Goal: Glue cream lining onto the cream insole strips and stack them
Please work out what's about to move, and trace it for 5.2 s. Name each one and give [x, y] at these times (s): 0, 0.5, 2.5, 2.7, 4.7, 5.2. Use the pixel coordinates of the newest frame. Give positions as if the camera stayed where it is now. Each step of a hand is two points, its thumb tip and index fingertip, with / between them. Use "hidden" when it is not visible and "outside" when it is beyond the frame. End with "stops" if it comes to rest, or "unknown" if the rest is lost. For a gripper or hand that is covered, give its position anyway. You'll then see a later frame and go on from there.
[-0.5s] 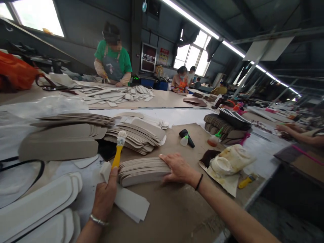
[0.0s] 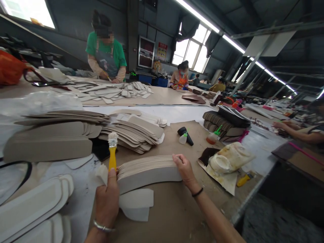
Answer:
yellow glue brush: [112, 155] [112, 182] [193, 225] [177, 227] [224, 220] [173, 233]
bunch of cream lining strips: [129, 201] outside outside outside hidden hidden
stack of grey-backed cream insole strips: [148, 173] [150, 210] [157, 239] stops
left hand: [113, 167]/[119, 175] [112, 201]/[117, 205] outside outside unknown
right hand: [173, 155]/[174, 160] [169, 163]/[175, 180] [178, 226]/[172, 214] [174, 225]/[167, 215] [213, 210]/[207, 209] [171, 227]/[167, 230]

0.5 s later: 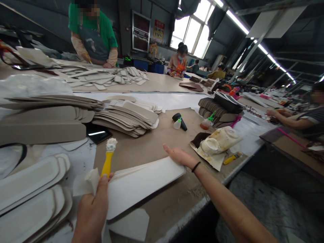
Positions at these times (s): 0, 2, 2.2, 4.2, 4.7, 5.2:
yellow glue brush: [108, 161] [175, 185] [163, 189] [204, 184] [161, 195] [207, 190]
bunch of cream lining strips: [114, 213] outside outside hidden hidden outside
stack of grey-backed cream insole strips: [144, 184] [145, 203] stops
left hand: [108, 175]/[114, 180] [99, 237]/outside [97, 216]/outside unknown
right hand: [163, 145]/[168, 160] [162, 185]/[158, 179] [159, 186]/[156, 183] [196, 177]/[191, 177] [158, 190]/[156, 194] [194, 185]/[188, 186]

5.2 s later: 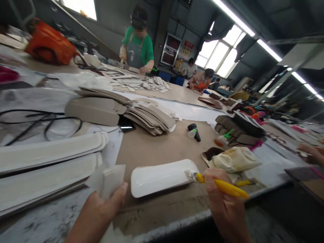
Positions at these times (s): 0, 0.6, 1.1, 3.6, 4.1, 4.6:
yellow glue brush: [217, 184] [160, 191] [192, 184] [205, 171] [212, 188] [209, 174]
bunch of cream lining strips: [110, 196] [112, 225] [108, 226] hidden hidden [111, 180]
cream insole strip: [164, 177] [164, 177] [164, 177] [150, 180] [158, 186] [159, 170]
thin cream lining strip: hidden [133, 205] [182, 183] [151, 179] [159, 186] [160, 170]
left hand: [126, 184]/[119, 205] [140, 205]/[137, 216] [130, 204]/[126, 213] unknown
right hand: [206, 177]/[200, 178] [144, 183]/[149, 190] [176, 175]/[178, 181] [195, 166]/[198, 173] [202, 174]/[202, 182] [195, 159]/[197, 170]

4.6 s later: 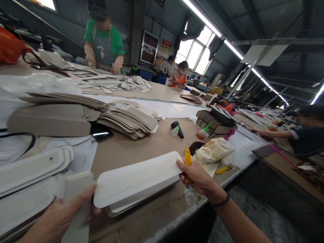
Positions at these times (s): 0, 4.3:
yellow glue brush: [189, 172] [171, 189]
cream insole strip: [139, 178] [129, 165]
thin cream lining strip: [139, 178] [129, 165]
right hand: [175, 159]/[179, 169] [152, 185]/[161, 190]

